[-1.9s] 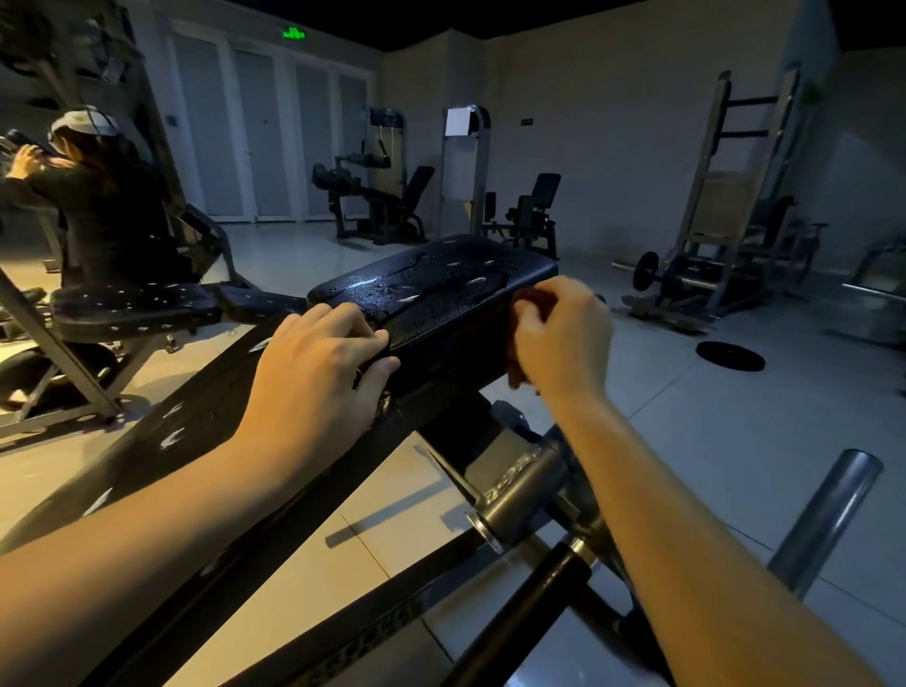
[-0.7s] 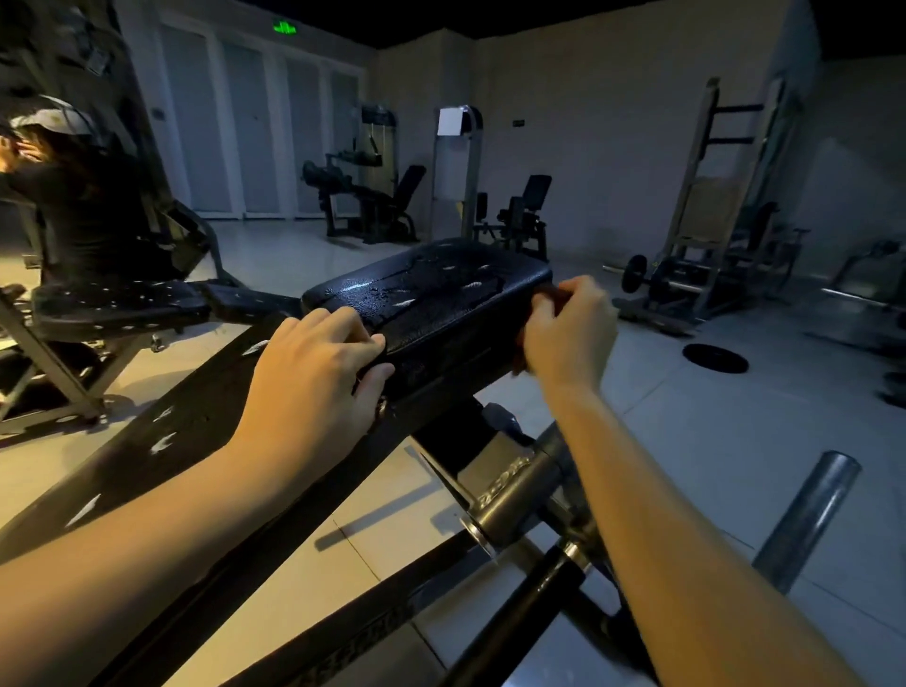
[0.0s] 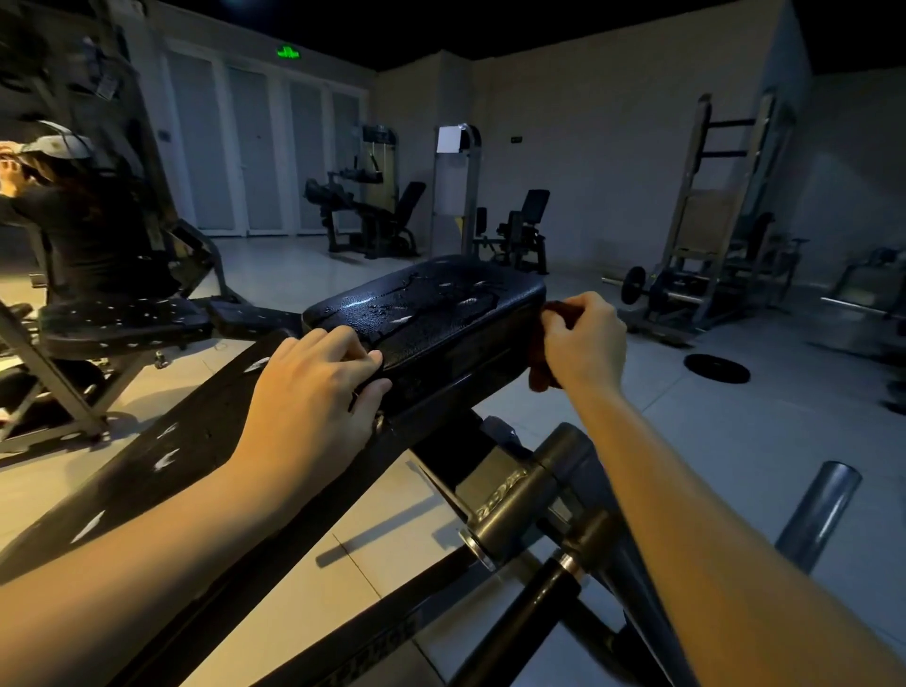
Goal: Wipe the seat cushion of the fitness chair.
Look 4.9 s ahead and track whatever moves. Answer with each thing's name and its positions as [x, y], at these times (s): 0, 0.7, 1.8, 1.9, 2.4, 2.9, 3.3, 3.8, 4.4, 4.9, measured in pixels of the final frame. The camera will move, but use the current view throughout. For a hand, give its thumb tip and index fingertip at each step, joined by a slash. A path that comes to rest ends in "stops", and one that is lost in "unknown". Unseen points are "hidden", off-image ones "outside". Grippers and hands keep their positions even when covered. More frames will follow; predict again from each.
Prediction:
dark red cleaning cloth: [549, 340] [501, 320] [495, 345] [438, 377] [503, 357] [519, 361] [501, 373] [418, 364] [358, 314] [386, 309]
left hand: [384, 381]/[377, 362] [387, 385]/[379, 363] [371, 388]/[382, 349] [370, 392]/[381, 351] [361, 391]/[381, 354] [363, 392]/[381, 351] [513, 406]/[501, 358] [425, 344]/[419, 342] [356, 305]/[345, 306] [393, 321]/[384, 310]
right hand: [549, 309]/[558, 303] [497, 310]/[512, 308] [494, 332]/[511, 329] [436, 367]/[453, 360] [517, 331]/[519, 314] [537, 337]/[544, 329] [514, 356]/[528, 346] [495, 319]/[462, 327] [500, 281]/[537, 269] [511, 284]/[534, 271]

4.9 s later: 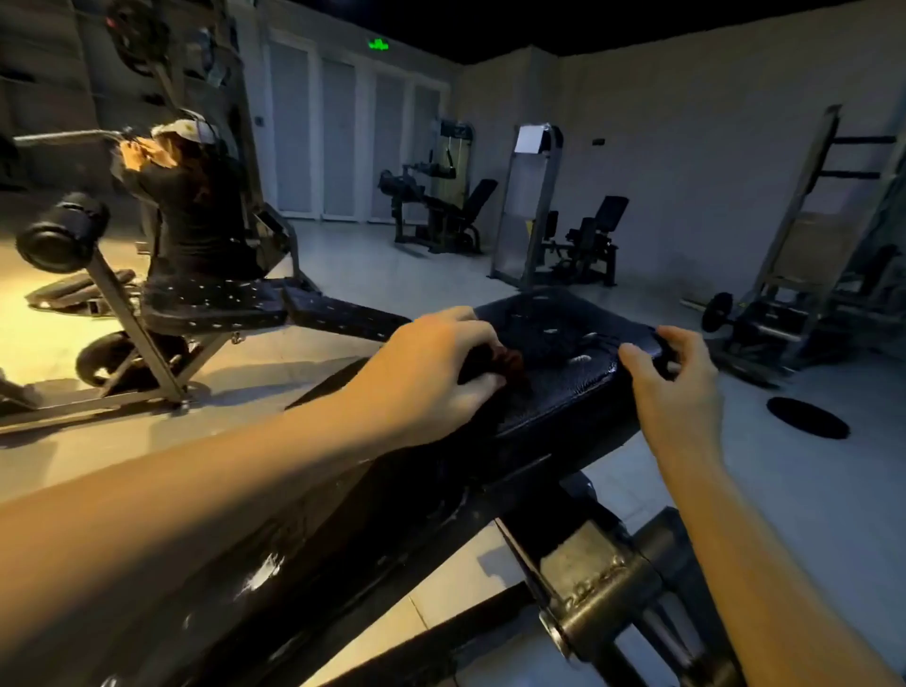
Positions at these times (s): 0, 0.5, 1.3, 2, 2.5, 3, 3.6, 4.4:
dark red cleaning cloth: [493, 363] [495, 354] [523, 365] [450, 319] [441, 320] [417, 339] [478, 323] [515, 325]
left hand: [499, 378]/[490, 363] [498, 370]/[487, 361] [526, 385]/[518, 376] [455, 329]/[446, 331] [446, 331]/[441, 328] [419, 349]/[413, 342] [484, 334]/[474, 335] [517, 338]/[507, 333]
right hand: [630, 341]/[655, 325] [635, 345]/[656, 329] [634, 352]/[663, 332] [641, 357]/[668, 331] [637, 355]/[670, 332] [632, 355]/[671, 333] [635, 359]/[674, 335] [633, 363]/[672, 334]

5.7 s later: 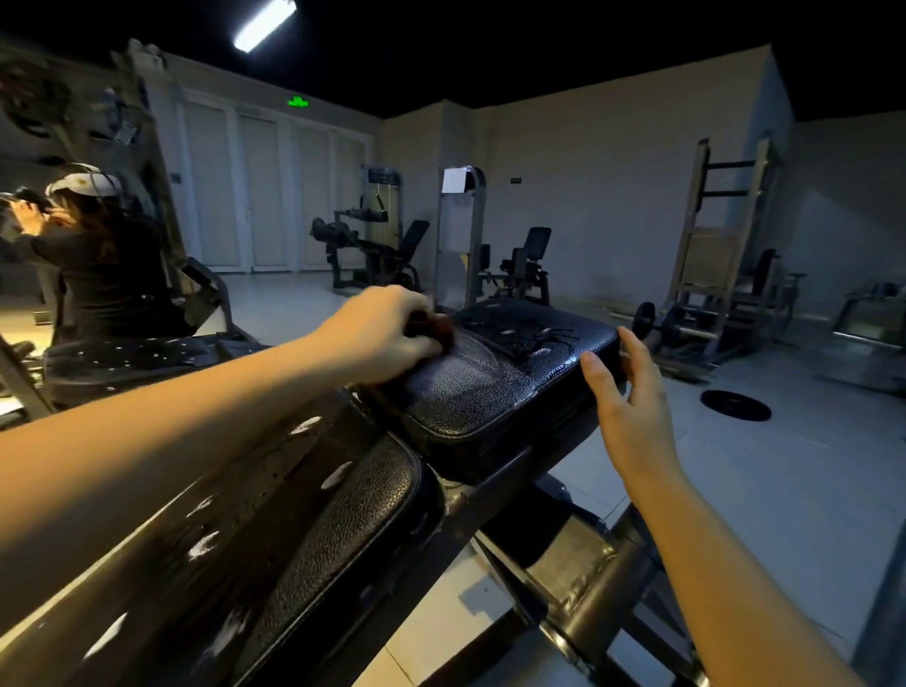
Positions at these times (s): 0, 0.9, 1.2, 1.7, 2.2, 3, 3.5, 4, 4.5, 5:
dark red cleaning cloth: [432, 331] [451, 310] [452, 311] [441, 309] [510, 341] [516, 337] [533, 325] [463, 307] [438, 308] [487, 323]
left hand: [439, 347]/[429, 339] [460, 320]/[445, 319] [462, 323]/[451, 317] [449, 319]/[437, 313] [516, 357]/[505, 352] [521, 350]/[516, 343] [533, 338]/[522, 338] [473, 319]/[461, 317] [442, 316]/[433, 310] [494, 337]/[482, 335]

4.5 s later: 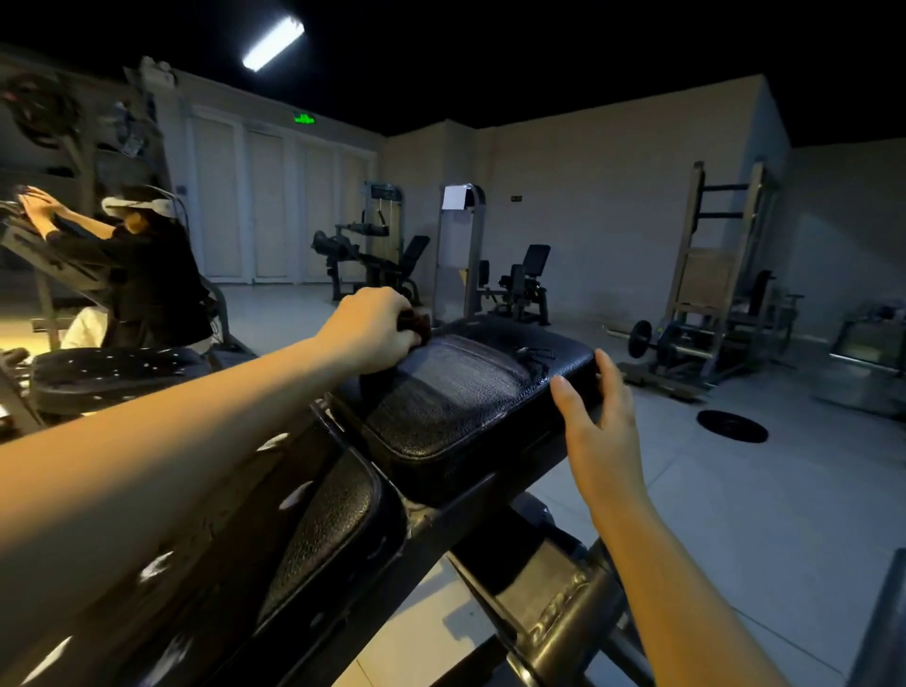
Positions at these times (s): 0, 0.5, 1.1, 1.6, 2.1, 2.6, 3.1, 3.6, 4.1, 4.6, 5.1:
dark red cleaning cloth: [416, 324] [462, 341] [433, 351] [385, 336] [486, 352] [499, 345] [437, 321] [408, 335] [433, 363] [462, 383] [460, 348]
left hand: [420, 332]/[412, 326] [468, 355]/[457, 353] [436, 363]/[432, 354] [389, 346]/[384, 336] [487, 364]/[479, 358] [501, 359]/[493, 352] [448, 332]/[429, 332] [419, 347]/[406, 340] [440, 378]/[424, 373] [468, 397]/[457, 387] [471, 358]/[456, 351]

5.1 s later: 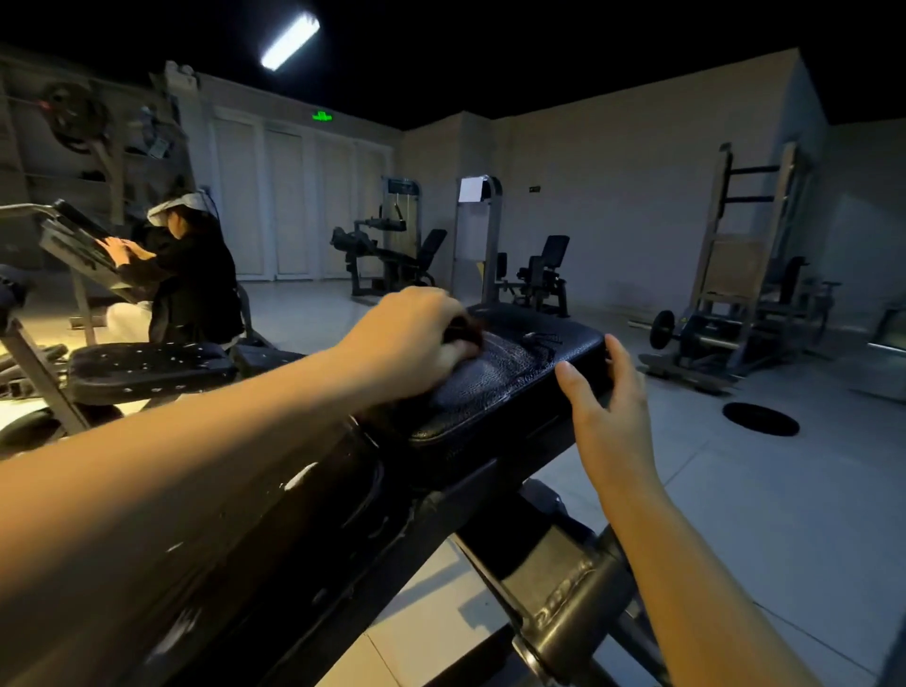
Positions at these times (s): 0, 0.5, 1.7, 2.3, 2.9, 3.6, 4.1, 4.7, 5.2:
dark red cleaning cloth: [464, 334] [454, 298] [464, 293] [533, 305] [574, 337] [467, 294] [478, 292] [572, 317] [543, 326]
left hand: [475, 344]/[461, 337] [465, 311]/[446, 315] [473, 305]/[453, 304] [538, 321]/[526, 324] [579, 346]/[572, 344] [474, 303]/[456, 306] [489, 308]/[472, 306] [579, 335]/[559, 332] [547, 342]/[536, 335]
right hand: [564, 361]/[606, 330] [561, 362]/[605, 329] [553, 375]/[603, 328] stops

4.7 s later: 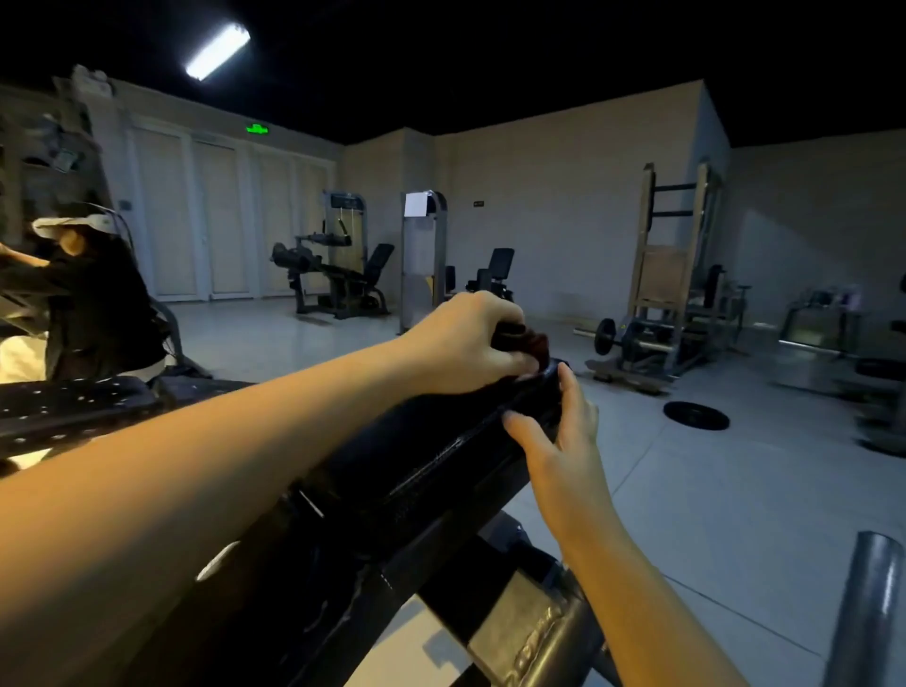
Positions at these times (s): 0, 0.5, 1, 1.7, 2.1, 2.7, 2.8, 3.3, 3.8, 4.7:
dark red cleaning cloth: [524, 346] [494, 357] [442, 356] [433, 353] [442, 337] [466, 328] [434, 323] [459, 330] [492, 364] [426, 379]
left hand: [531, 364]/[511, 362] [500, 374]/[487, 366] [452, 372]/[441, 362] [441, 370]/[430, 364] [457, 354]/[445, 351] [474, 347]/[462, 344] [445, 336]/[433, 335] [470, 347]/[456, 344] [501, 384]/[492, 375] [436, 397]/[421, 386]

